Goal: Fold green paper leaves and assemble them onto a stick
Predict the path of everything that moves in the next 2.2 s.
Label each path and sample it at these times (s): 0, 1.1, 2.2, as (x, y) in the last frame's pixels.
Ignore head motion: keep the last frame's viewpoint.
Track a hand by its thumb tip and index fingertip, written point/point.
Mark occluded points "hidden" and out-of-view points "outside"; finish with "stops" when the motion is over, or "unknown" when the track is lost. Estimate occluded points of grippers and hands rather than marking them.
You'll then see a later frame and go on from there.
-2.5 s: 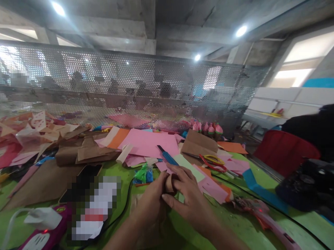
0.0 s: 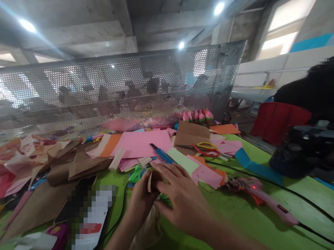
beige paper sheet: (150, 226) (141, 215) (156, 179)
left hand: (161, 189)/(159, 179) (146, 181)/(144, 168) (145, 170)/(144, 172)
right hand: (157, 201)/(155, 192) (161, 212)/(155, 218) (166, 183)/(161, 183)

